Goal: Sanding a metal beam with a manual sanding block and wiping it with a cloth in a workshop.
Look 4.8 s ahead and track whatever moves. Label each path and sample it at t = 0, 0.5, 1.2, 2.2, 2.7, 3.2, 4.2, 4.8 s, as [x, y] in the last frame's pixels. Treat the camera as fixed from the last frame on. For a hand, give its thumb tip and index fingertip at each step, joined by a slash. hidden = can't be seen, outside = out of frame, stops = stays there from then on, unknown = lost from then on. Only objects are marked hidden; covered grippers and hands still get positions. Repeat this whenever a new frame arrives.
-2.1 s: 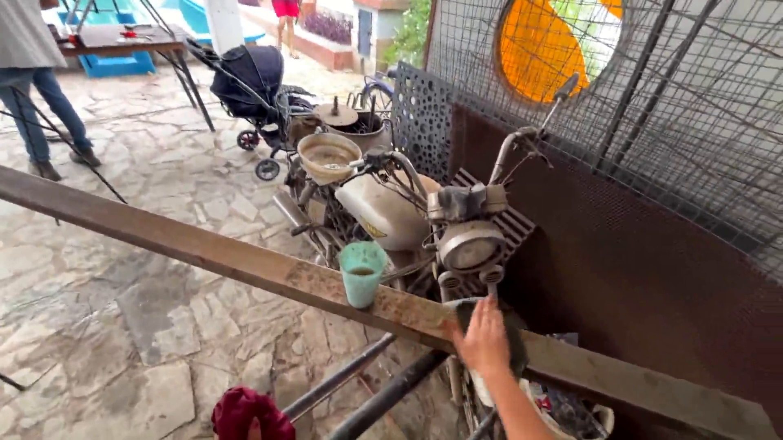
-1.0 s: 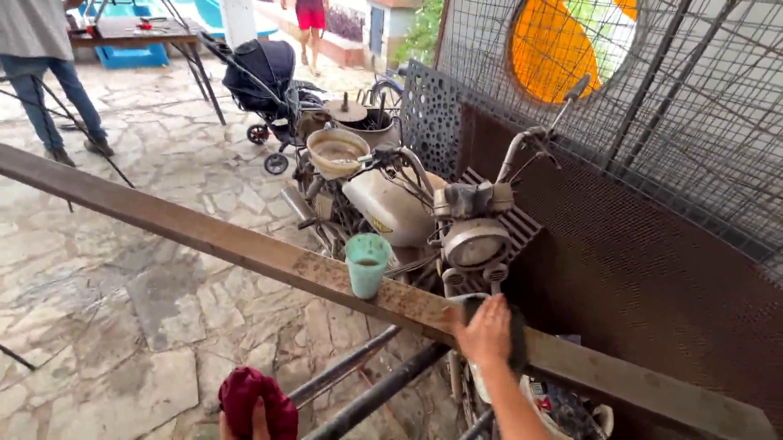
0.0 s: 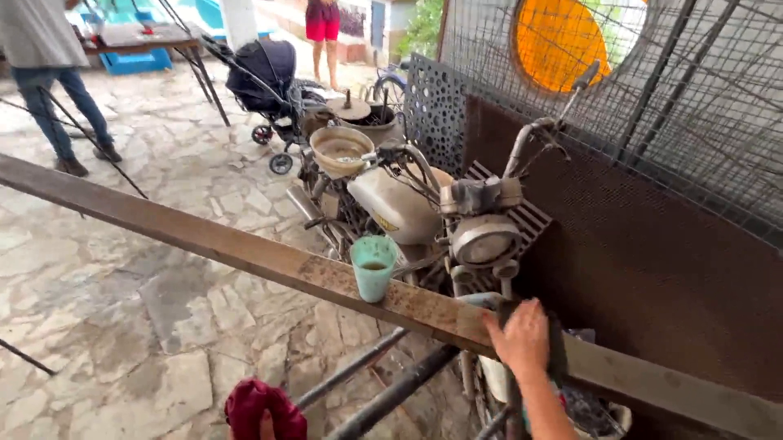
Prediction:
dark sandpaper sheet: [533, 337] [515, 333] [513, 332] [519, 321] [512, 335] [533, 353] [493, 339] [513, 329]
dark red cloth: [264, 412] [266, 412] [265, 413] [277, 423] [269, 423] [266, 418] stops
left hand: [264, 408]/[247, 389] [270, 408]/[263, 388] [267, 408]/[249, 396] [273, 410]/[254, 407] [268, 413]/[254, 412] [266, 409]/[254, 414] [263, 411]/[253, 408] [262, 410]/[251, 406]
right hand: [482, 314]/[529, 300] [457, 317]/[505, 296] [462, 310]/[506, 297] [488, 307]/[527, 318] [464, 319]/[503, 298] [481, 331]/[521, 310] [438, 332]/[481, 302] [465, 307]/[506, 291]

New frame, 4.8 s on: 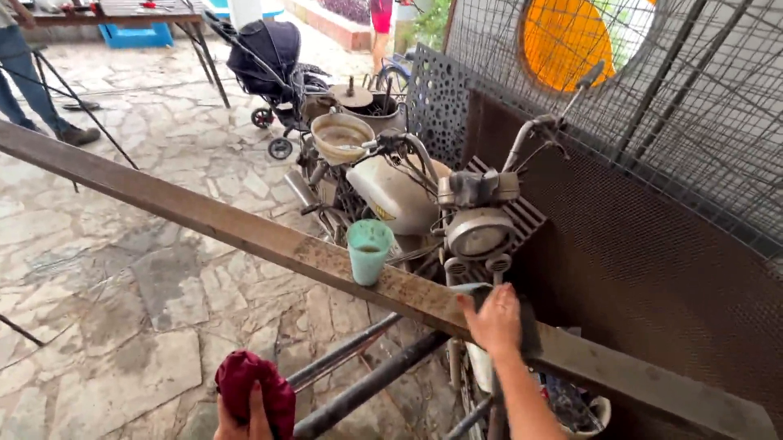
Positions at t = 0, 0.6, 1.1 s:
dark sandpaper sheet: [505, 321] [517, 338] [501, 326]
right hand: [459, 297]/[500, 284] [470, 317]/[509, 298] [450, 307]/[492, 289]

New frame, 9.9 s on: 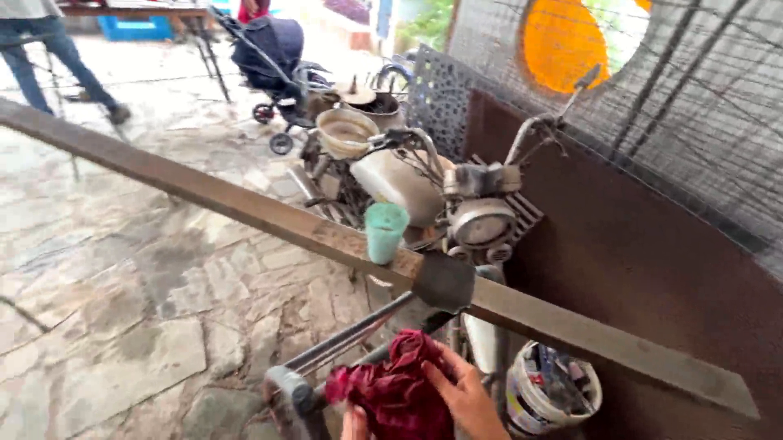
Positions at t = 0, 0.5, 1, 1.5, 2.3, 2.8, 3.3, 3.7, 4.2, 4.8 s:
dark sandpaper sheet: [444, 282] [444, 282] [444, 282] [444, 281] [430, 206] [381, 200] [375, 224] [376, 219] [377, 221] [391, 183]
dark red cloth: [394, 389] [341, 430] [322, 399] [308, 375] [306, 377] [303, 378] [315, 364] [307, 368] [304, 375] [305, 377]
right hand: [424, 364]/[415, 339] [353, 399]/[338, 404] [379, 417]/[350, 421] [430, 321]/[432, 310] [458, 189]/[461, 198] [396, 187]/[402, 194] [385, 222]/[385, 226] [386, 220]/[383, 225] [383, 216]/[384, 221] [407, 162]/[410, 163]

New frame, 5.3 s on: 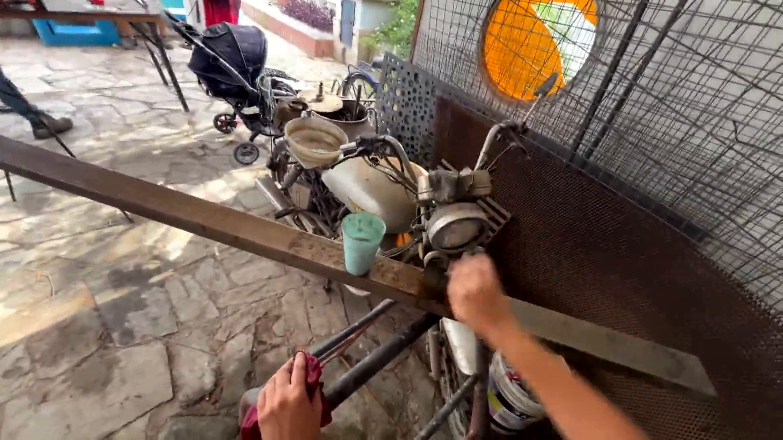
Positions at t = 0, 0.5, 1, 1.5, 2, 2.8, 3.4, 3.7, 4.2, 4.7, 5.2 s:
dark sandpaper sheet: [440, 286] [440, 310] [454, 287] [444, 283] [441, 285] [446, 283] [425, 287] [433, 280] [427, 286] [437, 283] [433, 285]
dark red cloth: [294, 395] [302, 384] [297, 385] [296, 398] [293, 400] [299, 400] [310, 375] [309, 372] [306, 375] [297, 386] [301, 387]
left hand: [317, 377]/[302, 354] [322, 381]/[304, 353] [320, 371]/[303, 351] [320, 378]/[304, 356] [316, 387]/[297, 356] [318, 383]/[298, 356] [313, 362]/[302, 354] [310, 363]/[299, 351] [306, 361]/[298, 353] [322, 382]/[301, 357] [323, 392]/[302, 358]
right hand: [457, 278]/[459, 290] [424, 289]/[450, 273] [429, 282]/[459, 263] [420, 272]/[448, 256] [420, 280]/[446, 260] [425, 276]/[451, 255] [411, 295]/[421, 262] [412, 282]/[432, 256] [405, 282]/[425, 257] [417, 278]/[439, 255] [420, 288]/[432, 258]

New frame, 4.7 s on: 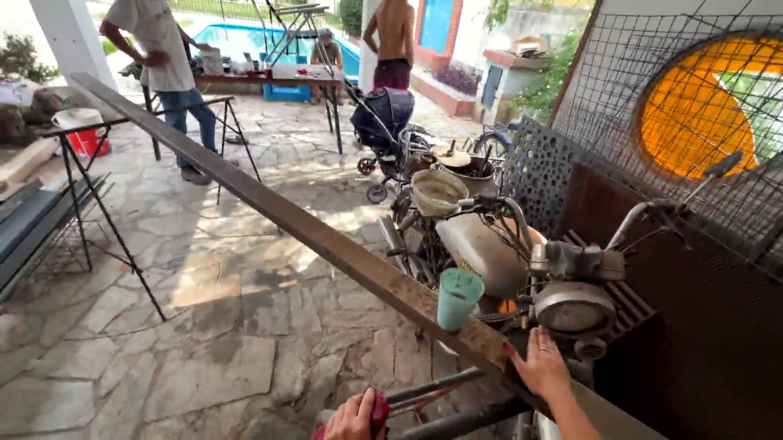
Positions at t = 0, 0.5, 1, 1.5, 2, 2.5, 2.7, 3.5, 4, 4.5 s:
dark sandpaper sheet: [527, 359] [523, 360] [523, 357] [504, 357] [512, 364] [528, 364] [517, 358] [521, 360] [535, 366] [540, 367]
dark red cloth: [365, 416] [368, 418] [359, 426] [366, 419] [365, 417] [361, 423] [362, 432] [361, 410] stops
left hand: [388, 421]/[374, 388] [387, 431]/[375, 390] [381, 423]/[371, 390] [384, 419]/[372, 389] [383, 425]/[370, 388] [379, 412]/[361, 387] [379, 413]/[358, 390] [374, 408]/[353, 386] [375, 405]/[352, 386] [369, 408]/[348, 384]
right hand: [505, 347]/[536, 330] [506, 359]/[526, 331] [502, 348]/[528, 328] [484, 348]/[513, 324] [492, 365]/[509, 332] [507, 366]/[523, 334] [497, 358]/[515, 328] [501, 359]/[520, 331] [512, 367]/[530, 336] [514, 361]/[536, 338]

